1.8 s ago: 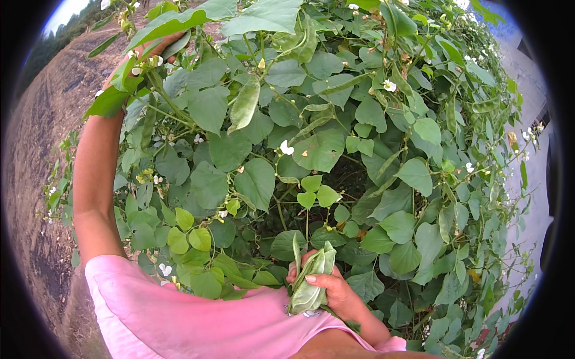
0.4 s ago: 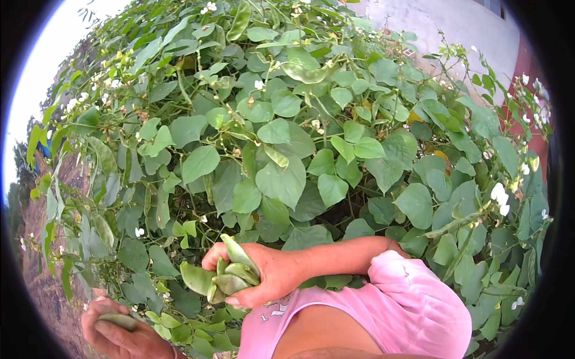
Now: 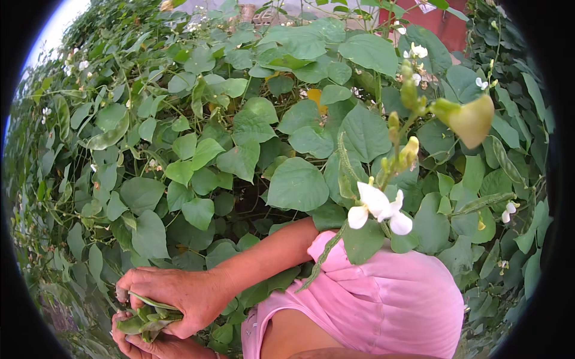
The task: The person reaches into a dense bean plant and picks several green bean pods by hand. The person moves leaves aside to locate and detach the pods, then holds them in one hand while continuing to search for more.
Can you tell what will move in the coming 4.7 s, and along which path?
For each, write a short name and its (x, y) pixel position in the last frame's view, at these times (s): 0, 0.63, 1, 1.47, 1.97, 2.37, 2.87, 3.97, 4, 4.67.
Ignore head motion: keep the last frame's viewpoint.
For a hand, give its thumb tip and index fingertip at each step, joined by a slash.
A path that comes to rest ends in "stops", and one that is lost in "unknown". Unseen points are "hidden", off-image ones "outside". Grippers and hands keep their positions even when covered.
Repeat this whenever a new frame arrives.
bunch of green bean pods: (149, 319) (50, 185) (37, 73) hidden hidden hidden hidden hidden hidden hidden
left hand: (125, 337)/(112, 321) (101, 301)/(85, 264) (238, 270)/(225, 238) (249, 252)/(251, 241) (193, 284)/(187, 278) outside (120, 339)/(112, 332) outside outside outside
right hand: (167, 329)/(143, 308) (52, 223)/(43, 194) unknown

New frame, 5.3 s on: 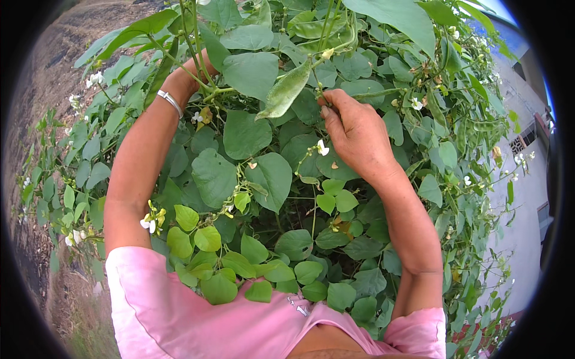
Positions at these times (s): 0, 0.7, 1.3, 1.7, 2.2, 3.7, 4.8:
left hand: (246, 55)/(257, 49) (219, 42)/(244, 39) (189, 48)/(208, 39) (192, 58)/(206, 46) (162, 68)/(162, 58) (361, 24)/(370, 8) (353, 23)/(347, 22)
right hand: (328, 112)/(327, 103) (331, 107)/(327, 86) (345, 9)/(348, 5) (326, 15)/(326, 12) (366, 21)/(360, 10) (369, 21)/(373, 24) (360, 56)/(356, 51)

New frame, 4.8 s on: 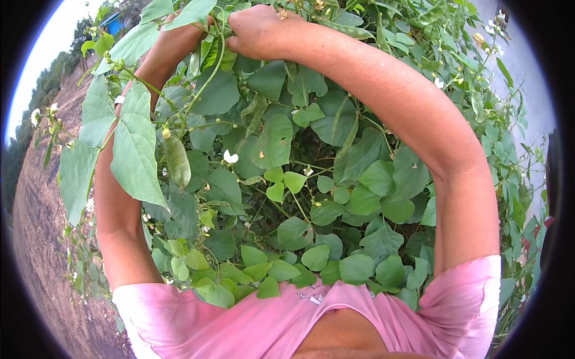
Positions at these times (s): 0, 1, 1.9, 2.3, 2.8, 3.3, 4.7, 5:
bunch of flat green bean pods: (214, 52) (225, 54) (210, 65) (203, 67) (205, 64) (201, 70) (176, 67) (139, 54)
left hand: (212, 22)/(213, 22) (215, 23)/(216, 22) (217, 28)/(226, 25) (211, 32)/(224, 34) (211, 36)/(220, 36) (206, 34)/(217, 44) (183, 37)/(191, 44) (110, 36)/(114, 29)
right hand: (241, 41)/(242, 37) (230, 26)/(234, 26) (237, 27)/(242, 31) (230, 29)/(239, 32) (241, 10)/(252, 11) (225, 35)/(224, 31) (230, 31)/(231, 31) (233, 20)/(242, 17)

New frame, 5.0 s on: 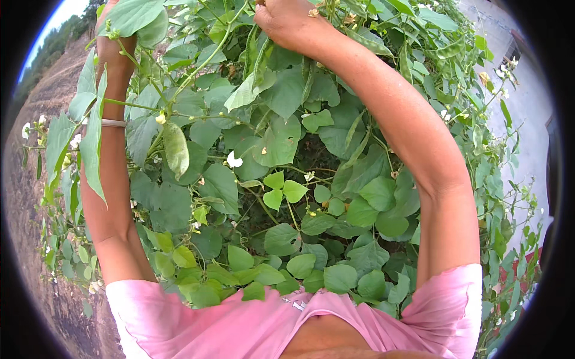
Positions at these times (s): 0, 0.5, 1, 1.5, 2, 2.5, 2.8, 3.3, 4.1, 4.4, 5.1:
bunch of flat green bean pods: (153, 29) (67, 227) (286, 257) (309, 281) (291, 290) (297, 278) (297, 285) (294, 283) (298, 278) (297, 272) (295, 266)
right hand: (259, 15)/(268, 13) (205, 40)/(221, 33) (305, 171)/(291, 182) (301, 219)/(286, 242) (281, 267)/(271, 250) (284, 253)/(279, 246) (286, 241)/(277, 246) (277, 264)/(276, 253) (282, 265)/(276, 254) (282, 259)/(276, 248) (280, 253)/(272, 243)

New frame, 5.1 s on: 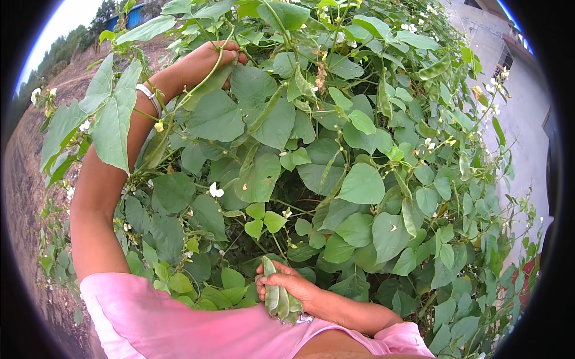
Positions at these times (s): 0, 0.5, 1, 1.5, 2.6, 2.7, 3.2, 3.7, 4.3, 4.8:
bunch of flat green bean pods: (279, 293) (278, 294) (278, 292) (273, 292) (270, 291) (271, 290) (282, 293) (326, 287) (299, 284) (301, 259)
left hand: (237, 56)/(243, 63) (238, 53)/(237, 60) (240, 55)/(239, 54) (266, 61)/(264, 51) (228, 61)/(231, 65) (226, 60)/(228, 65) (181, 20)/(185, 20) (101, 358)/(79, 332) (295, 295)/(296, 247) (282, 262)/(305, 212)
right hand: (265, 281)/(259, 270) (264, 281)/(258, 271) (264, 278)/(259, 269) (257, 278)/(252, 270) (254, 275)/(253, 267) (255, 275)/(253, 268) (264, 286)/(260, 274) (307, 297)/(310, 269) (289, 294)/(298, 260) (292, 275)/(305, 244)

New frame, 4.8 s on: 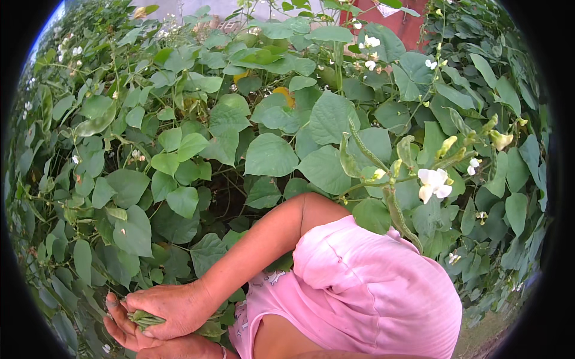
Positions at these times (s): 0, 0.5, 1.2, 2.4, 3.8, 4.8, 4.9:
left hand: (129, 347)/(108, 308) (167, 282)/(164, 260) (170, 304)/(164, 298) outside (68, 338)/(72, 343) unknown

